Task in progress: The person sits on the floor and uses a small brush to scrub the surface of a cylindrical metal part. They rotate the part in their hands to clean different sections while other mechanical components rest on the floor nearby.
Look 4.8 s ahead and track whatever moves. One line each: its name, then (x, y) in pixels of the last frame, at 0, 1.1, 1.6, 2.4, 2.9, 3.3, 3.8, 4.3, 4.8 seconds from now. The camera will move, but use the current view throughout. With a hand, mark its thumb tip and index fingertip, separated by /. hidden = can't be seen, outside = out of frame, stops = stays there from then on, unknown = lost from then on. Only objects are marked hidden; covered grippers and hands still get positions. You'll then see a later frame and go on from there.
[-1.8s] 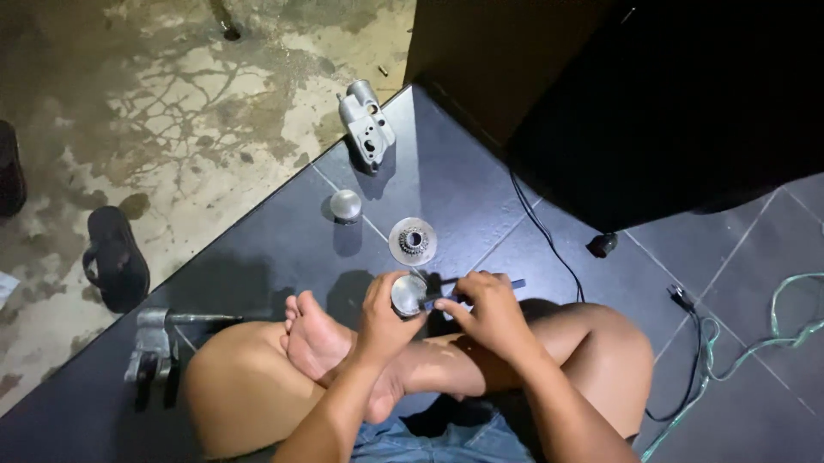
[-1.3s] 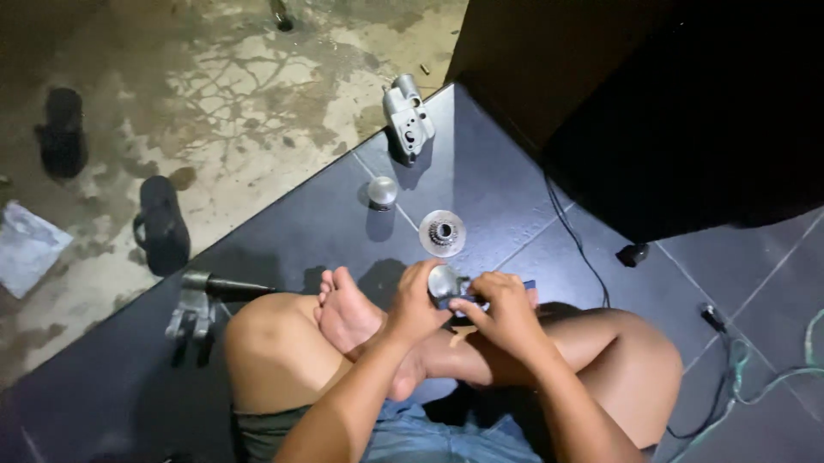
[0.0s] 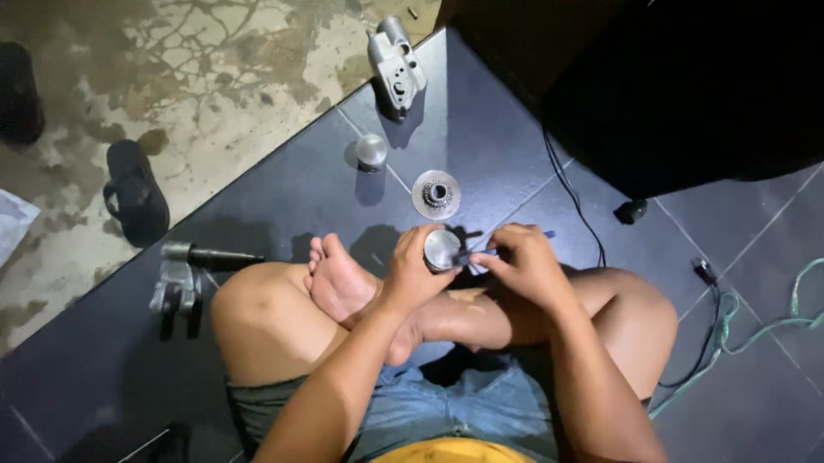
small blue brush: (505, 248) (488, 258) (497, 254) (499, 251) (497, 252) (497, 254) (490, 259) (501, 254) (501, 248)
left hand: (456, 268)/(441, 228) (457, 273)/(439, 230) (453, 269)/(435, 228) (451, 264)/(428, 224) (451, 260)/(428, 224) (448, 263)/(429, 224) (450, 263)/(425, 221) (447, 264)/(427, 223) (456, 270)/(430, 227)
right hand: (472, 261)/(492, 252) (450, 282)/(473, 269) (452, 274)/(474, 264) (452, 269)/(475, 260) (452, 264)/(477, 260) (453, 269)/(479, 260) (447, 274)/(470, 267) (457, 270)/(483, 264) (462, 258)/(486, 258)

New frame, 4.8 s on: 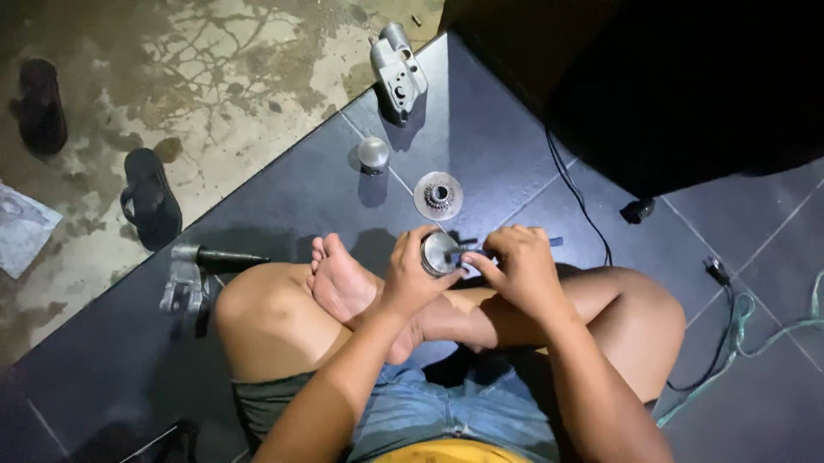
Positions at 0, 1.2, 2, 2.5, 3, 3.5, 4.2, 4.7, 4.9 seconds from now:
small blue brush: (505, 248) (506, 253) (510, 260) (512, 264) (508, 264) (514, 257) (505, 258) (504, 259) (499, 264)
left hand: (460, 271)/(434, 227) (462, 276)/(444, 240) (462, 277)/(447, 241) (462, 277)/(446, 241) (464, 282)/(451, 242) (465, 281)/(450, 242) (464, 279)/(448, 240) (466, 281)/(453, 245) (466, 281)/(453, 246)
right hand: (465, 259)/(490, 259) (458, 279)/(483, 268) (469, 259)/(495, 263) (473, 264)/(497, 269) (472, 270)/(495, 272) (475, 257)/(501, 263) (461, 271)/(489, 264) (457, 272)/(490, 266) (458, 287)/(483, 274)

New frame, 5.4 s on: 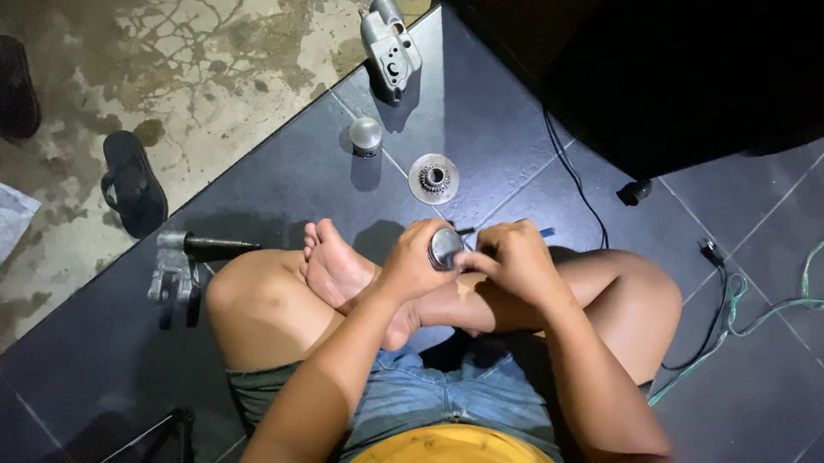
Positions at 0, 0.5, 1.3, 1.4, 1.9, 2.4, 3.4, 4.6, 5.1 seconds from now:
left hand: (464, 261)/(449, 229) (460, 272)/(455, 232) (464, 275)/(455, 233) (462, 271)/(453, 233) (462, 262)/(448, 224) (462, 267)/(450, 229) (456, 262)/(442, 208) stops
right hand: (457, 260)/(485, 252) (454, 244)/(481, 240) (459, 255)/(485, 257) (460, 249)/(486, 251) (470, 237)/(495, 243) (464, 246)/(488, 251) (465, 245)/(490, 246) (470, 249)/(497, 243) (456, 259)/(483, 249)

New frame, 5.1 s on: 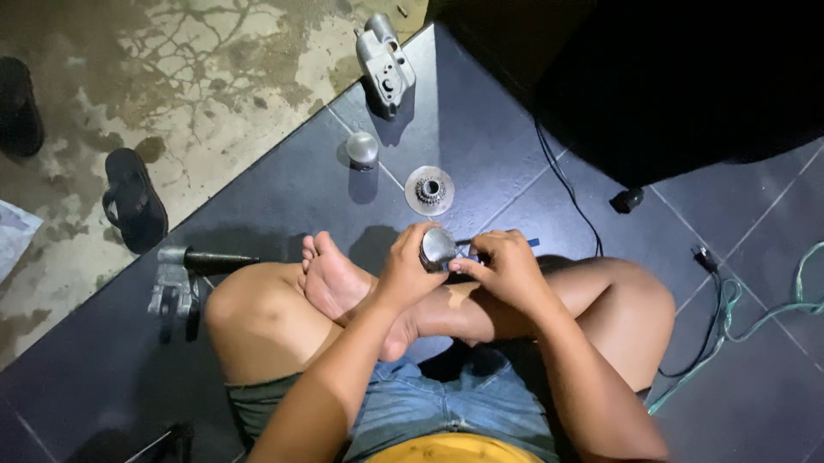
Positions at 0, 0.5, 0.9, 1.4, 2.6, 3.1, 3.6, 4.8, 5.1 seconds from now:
small blue brush: (492, 253) (483, 247) (485, 244) (481, 251) (478, 249) (479, 240) (474, 246) stops
left hand: (453, 265)/(437, 225) (453, 261)/(434, 220) (452, 260)/(434, 221) (452, 260)/(428, 220) stops
right hand: (451, 268)/(479, 258) (450, 253)/(469, 248) (464, 236)/(469, 237) (455, 264)/(459, 257) (449, 257)/(454, 251) (456, 249)/(462, 243) (452, 259)/(457, 251) (450, 251)/(456, 242) (448, 258)/(456, 249)

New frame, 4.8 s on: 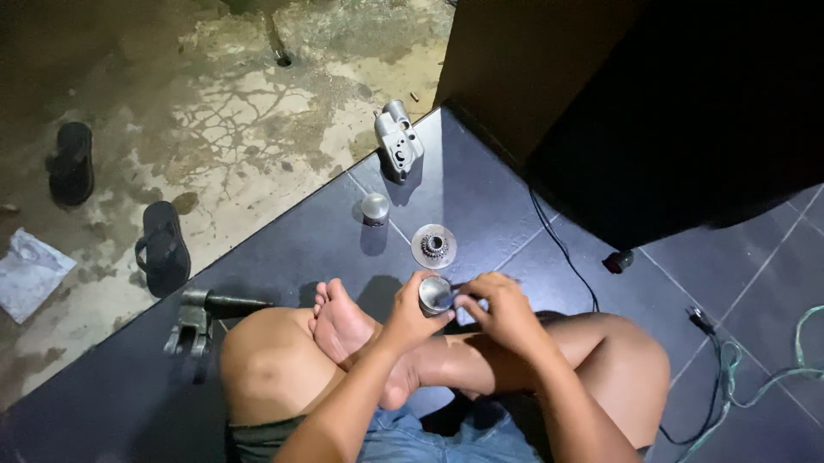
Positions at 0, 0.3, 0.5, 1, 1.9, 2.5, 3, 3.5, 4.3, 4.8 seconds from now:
right hand: (458, 303)/(464, 295) (456, 309)/(464, 301) (451, 318)/(458, 310) (461, 305)/(469, 300) (459, 314)/(467, 306) (462, 309)/(471, 303) (460, 317)/(469, 310) (467, 306)/(474, 302) stops

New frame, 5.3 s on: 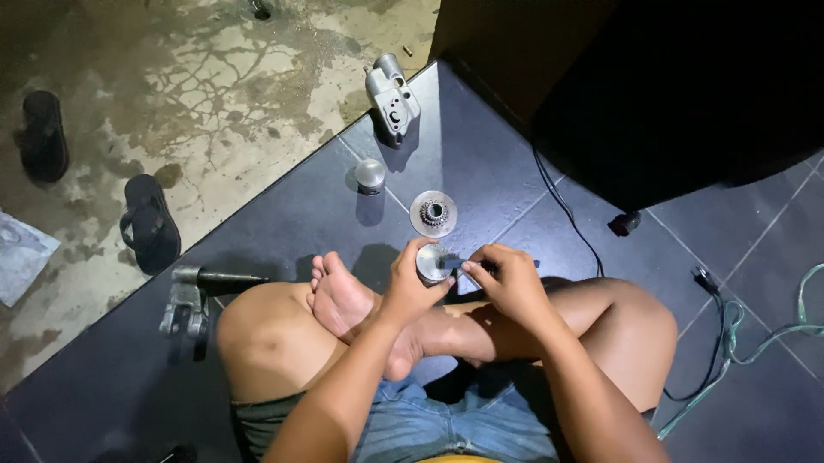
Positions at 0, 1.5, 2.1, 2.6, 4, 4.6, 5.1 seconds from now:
small blue brush: (491, 264) (477, 274) (489, 263) (492, 263) (480, 266) (483, 264) (475, 269)
right hand: (464, 267)/(472, 263) (453, 286)/(460, 277) (461, 270)/(472, 264) (463, 269)/(473, 265) (453, 275)/(460, 270) (456, 271)/(464, 269) (450, 283)/(456, 275)

